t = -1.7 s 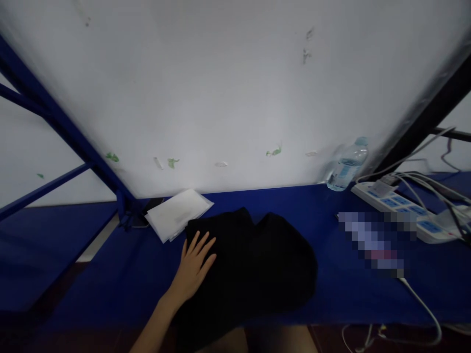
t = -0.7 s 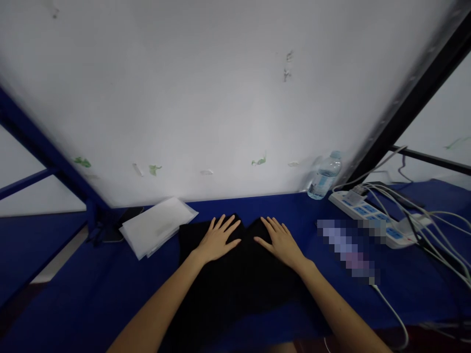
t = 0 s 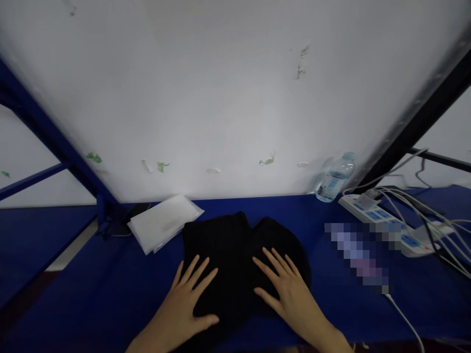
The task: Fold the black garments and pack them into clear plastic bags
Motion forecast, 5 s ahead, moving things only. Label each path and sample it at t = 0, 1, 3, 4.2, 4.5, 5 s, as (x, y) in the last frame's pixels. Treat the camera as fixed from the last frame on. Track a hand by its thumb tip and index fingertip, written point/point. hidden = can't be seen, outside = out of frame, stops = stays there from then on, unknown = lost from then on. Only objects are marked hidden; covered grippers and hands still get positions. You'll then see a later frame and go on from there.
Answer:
black garment: (239, 273) (226, 275) (236, 273) (237, 268) (220, 269) (220, 272)
left hand: (214, 319)/(218, 271) (185, 255)/(189, 254) unknown
right hand: (258, 290)/(254, 258) (252, 230)/(247, 230) (296, 268)/(292, 265) (288, 234)/(296, 242) (252, 238)/(254, 237) (253, 245)/(260, 238)

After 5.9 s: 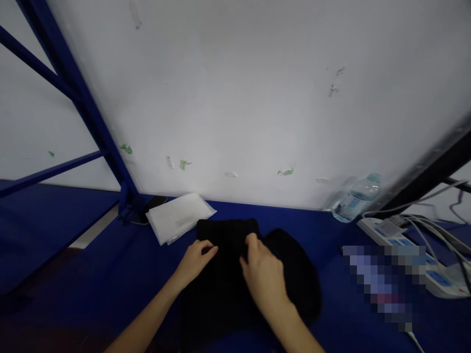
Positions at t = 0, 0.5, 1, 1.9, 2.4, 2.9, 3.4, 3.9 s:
black garment: (224, 270) (229, 268) (230, 260) (236, 254) (235, 257) (237, 263) (232, 258) (233, 251)
clear plastic zip bag: (180, 216) (180, 216) (180, 216) (181, 214) (193, 216) (225, 238) (223, 238) (221, 241)
left hand: (217, 246)/(217, 253) (222, 247)/(219, 250) (223, 264)/(220, 256) (188, 226)/(184, 226) (197, 228)/(198, 230) (226, 258)/(232, 259) (224, 250)/(228, 255) (227, 253)/(231, 259)
right hand: (248, 255)/(247, 244) (206, 301)/(214, 269) (241, 258)/(245, 242) (236, 263)/(235, 253) (237, 265)/(232, 258) (242, 261)/(237, 253) (243, 267)/(235, 256) (247, 247)/(243, 251)

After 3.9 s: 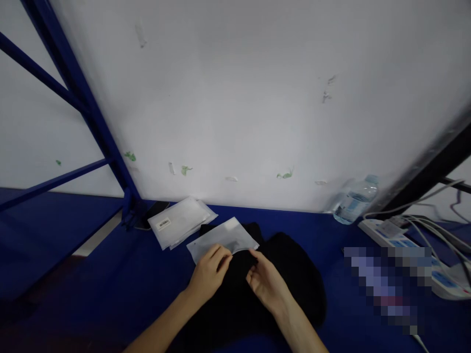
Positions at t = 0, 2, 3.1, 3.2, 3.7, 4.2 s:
black garment: (235, 255) (225, 255) (226, 259) (227, 259) (299, 222) (300, 223)
clear plastic zip bag: (223, 244) (223, 254) (222, 259) (223, 259) (298, 222) (300, 224)
left hand: (229, 256)/(233, 262) (229, 278)/(235, 281) (226, 273)/(230, 249) (225, 273)/(229, 248) (217, 278)/(221, 250) (206, 228)/(208, 227)

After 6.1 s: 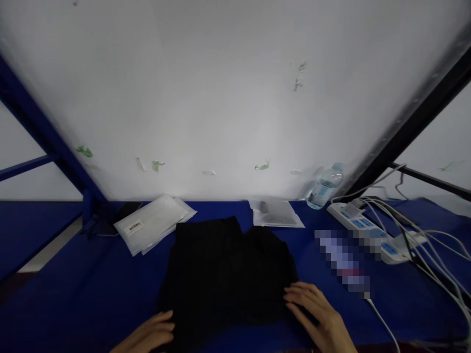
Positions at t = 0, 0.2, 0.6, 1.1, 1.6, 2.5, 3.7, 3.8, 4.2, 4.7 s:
black garment: (228, 279) (225, 280) (230, 274) (232, 273) (207, 276) (216, 273) (209, 257) (210, 256) (210, 254) (215, 258)
clear plastic zip bag: (152, 223) (152, 223) (152, 223) (152, 223) (152, 223) (152, 223) (152, 223) (150, 221) (154, 221) (163, 224)
right hand: (290, 308)/(283, 300) (287, 272)/(283, 270) (276, 239)/(278, 241) (283, 237)/(285, 242) (220, 249)/(222, 252) (247, 238)/(253, 239) (208, 258)/(209, 256) (208, 260)/(210, 257) (208, 258)/(209, 256) (216, 261)/(220, 247)

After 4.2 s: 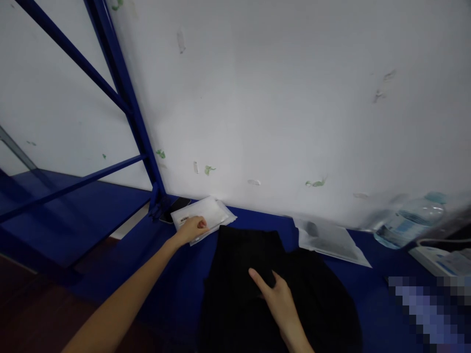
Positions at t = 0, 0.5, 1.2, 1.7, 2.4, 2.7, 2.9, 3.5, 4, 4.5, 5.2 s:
black garment: (254, 263) (261, 269) (271, 278) (256, 269) (258, 256) (259, 253) (259, 253) (257, 253) (255, 255) (251, 256) (259, 256)
clear plastic zip bag: (202, 217) (212, 221) (249, 258) (244, 253) (252, 249) (253, 245) (251, 247) (253, 252) (251, 254) (248, 255) (256, 255)
left hand: (210, 225)/(208, 225) (221, 233)/(221, 236) (254, 264)/(257, 269) (250, 256)/(253, 264) (258, 267)/(259, 275) (250, 269)/(254, 266) (250, 262)/(252, 267) (250, 276)/(249, 279) (259, 274)/(266, 258) (279, 270)/(284, 270) (230, 280)/(238, 283)
right hand: (253, 266)/(252, 264) (264, 271)/(265, 258) (273, 279)/(272, 274) (268, 300)/(255, 273) (264, 261)/(260, 269) (273, 260)/(272, 267) (263, 274)/(270, 281) (271, 274)/(262, 269) (286, 258)/(287, 266) (288, 263)/(285, 265) (292, 262)/(295, 276)

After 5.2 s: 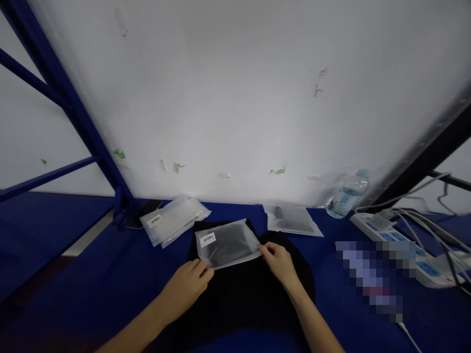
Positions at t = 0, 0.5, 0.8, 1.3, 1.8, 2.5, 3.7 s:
black garment: (230, 245) (226, 245) (235, 237) (292, 211) stops
black garment: hidden hidden hidden (244, 271) (235, 272) (245, 277) (243, 281)
clear plastic zip bag: (227, 245) (223, 245) (233, 236) (290, 210) stops
left hand: (204, 273)/(212, 274) (218, 268)/(228, 248) (215, 272)/(217, 245) (213, 274)/(217, 249) (198, 222)/(200, 223) (206, 303)/(215, 286) unknown
right hand: (260, 245)/(263, 257) (245, 241)/(247, 246) (259, 228)/(258, 233) (311, 212)/(319, 213) (254, 221)/(249, 221) (282, 232)/(282, 235) (304, 309)/(294, 300)

